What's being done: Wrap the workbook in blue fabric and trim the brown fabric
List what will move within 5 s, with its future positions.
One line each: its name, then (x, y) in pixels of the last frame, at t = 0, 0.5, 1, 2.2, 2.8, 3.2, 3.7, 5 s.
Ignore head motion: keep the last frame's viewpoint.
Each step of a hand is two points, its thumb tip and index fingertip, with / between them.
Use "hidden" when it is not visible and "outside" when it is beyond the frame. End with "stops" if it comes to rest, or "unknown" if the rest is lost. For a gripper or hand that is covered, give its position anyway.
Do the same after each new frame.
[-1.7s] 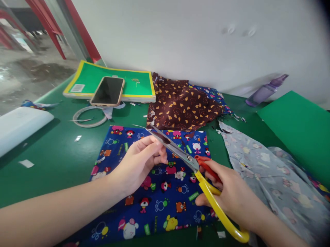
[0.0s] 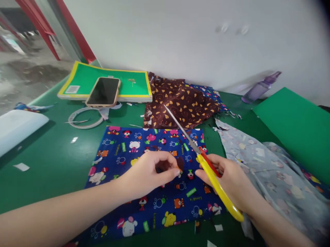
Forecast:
scissors with yellow and red handles: (199, 154) (201, 152) (200, 151) (215, 141) (205, 147) (201, 152) (195, 162) (193, 164)
small brown fabric scrap: (180, 165) (185, 172) (187, 176) (181, 157) (153, 133) (152, 130) (153, 132) (156, 133)
left hand: (181, 171)/(177, 176) (183, 179)/(178, 183) (182, 185)/(180, 188) (178, 163)/(174, 169) (153, 136)/(152, 145) (152, 132)/(151, 139) (153, 139)/(153, 146) (155, 139)/(154, 148)
right hand: (194, 171)/(202, 173) (188, 178)/(191, 170) (187, 180)/(192, 171) (206, 159)/(206, 153) (202, 166)/(208, 146) (203, 168)/(203, 148) (200, 180)/(195, 159) (194, 183)/(194, 158)

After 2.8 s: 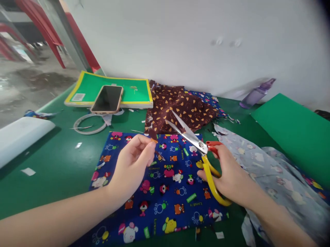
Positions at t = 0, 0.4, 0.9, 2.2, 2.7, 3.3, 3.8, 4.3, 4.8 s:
scissors with yellow and red handles: (204, 152) (200, 157) (194, 167) (192, 169) (192, 169) (192, 169) (194, 167) (193, 169) (192, 171)
small brown fabric scrap: (154, 139) (152, 136) (153, 138) (157, 139) (160, 141) (164, 150) (158, 143) (156, 142) (159, 144)
left hand: (153, 142)/(152, 151) (153, 138)/(152, 145) (153, 145)/(154, 151) (155, 145)/(155, 154) (158, 148)/(159, 152) (167, 156)/(164, 160) (159, 146)/(157, 153) (158, 148)/(158, 152) (160, 150)/(160, 155)
right hand: (201, 171)/(206, 151) (202, 173)/(202, 153) (199, 185)/(195, 164) (194, 188)/(193, 163) (194, 187)/(193, 165) (192, 188)/(192, 165) (195, 184)/(195, 161) (196, 186)/(195, 164) (195, 190)/(194, 168)

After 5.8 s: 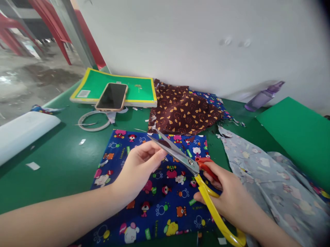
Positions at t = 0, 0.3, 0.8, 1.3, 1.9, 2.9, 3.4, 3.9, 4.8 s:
scissors with yellow and red handles: (196, 172) (197, 172) (197, 172) (196, 172) (197, 173) (197, 173) (200, 170) (210, 158) (198, 169)
left hand: (167, 152)/(166, 157) (166, 151)/(164, 158) (166, 149)/(163, 158) (164, 147)/(161, 157) (163, 147)/(160, 154) (162, 145)/(160, 152) (162, 145)/(160, 151) (164, 145)/(161, 154) (163, 147)/(159, 155)
right hand: (195, 191)/(196, 170) (196, 192)/(197, 169) (196, 192)/(197, 169) (197, 192)/(198, 169) (196, 191)/(197, 170) (197, 190)/(197, 171) (197, 185)/(202, 181) (208, 171)/(208, 164) (202, 183)/(201, 166)

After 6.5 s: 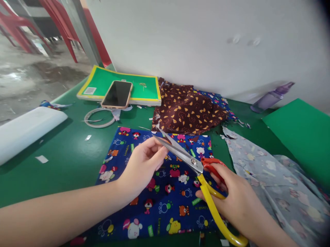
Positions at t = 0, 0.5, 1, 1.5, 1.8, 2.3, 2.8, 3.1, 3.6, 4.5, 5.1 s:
scissors with yellow and red handles: (200, 172) (200, 171) (201, 171) (202, 172) (202, 172) (203, 172) (202, 173) (201, 173) (201, 174) (201, 175) (210, 165)
right hand: (204, 188)/(203, 169) (201, 188)/(203, 169) (204, 188)/(205, 169) (204, 188)/(205, 169) (206, 188)/(204, 170) (202, 191)/(205, 171) (205, 191)/(203, 172) (204, 191)/(202, 173) (202, 193)/(201, 174) (202, 194)/(203, 177) (208, 179)/(211, 175)

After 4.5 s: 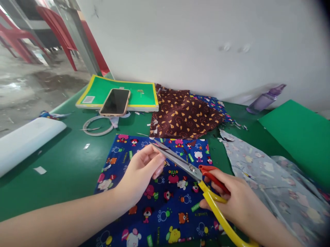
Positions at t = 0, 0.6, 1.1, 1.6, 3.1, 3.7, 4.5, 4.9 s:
scissors with yellow and red handles: (200, 179) (208, 169) (218, 150) (225, 139) (227, 138) (223, 139) (220, 141) (218, 142)
small brown fabric scrap: (163, 151) (167, 152) (172, 157) (183, 198) (177, 198) stops
left hand: (167, 152)/(164, 159) (167, 153)/(163, 161) (172, 158)/(168, 165) (182, 196)/(180, 199) (161, 157)/(163, 156) (166, 165)/(176, 153) (160, 155)/(166, 157) (163, 160)/(173, 151)
right hand: (201, 199)/(202, 181) (206, 183)/(210, 179) (219, 164)/(227, 160) (227, 151)/(233, 151) (222, 151)/(226, 143) (219, 152)/(224, 143) (221, 154)/(222, 144) (221, 156)/(222, 144)

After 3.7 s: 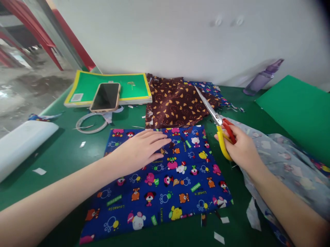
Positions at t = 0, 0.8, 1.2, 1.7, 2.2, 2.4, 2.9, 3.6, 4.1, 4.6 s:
scissors with yellow and red handles: (219, 123) (215, 125) (214, 126) (214, 126) (212, 126) (212, 127) (212, 126) (213, 126) (216, 124) (216, 123)
left hand: (163, 154)/(172, 141) (156, 145)/(163, 146) (160, 149)/(169, 139) (148, 129)/(150, 122) (169, 158)/(175, 143) (176, 159)/(180, 144) (160, 128)/(163, 120) (158, 126)/(160, 120) (150, 107)/(153, 106) (151, 112)/(156, 110)

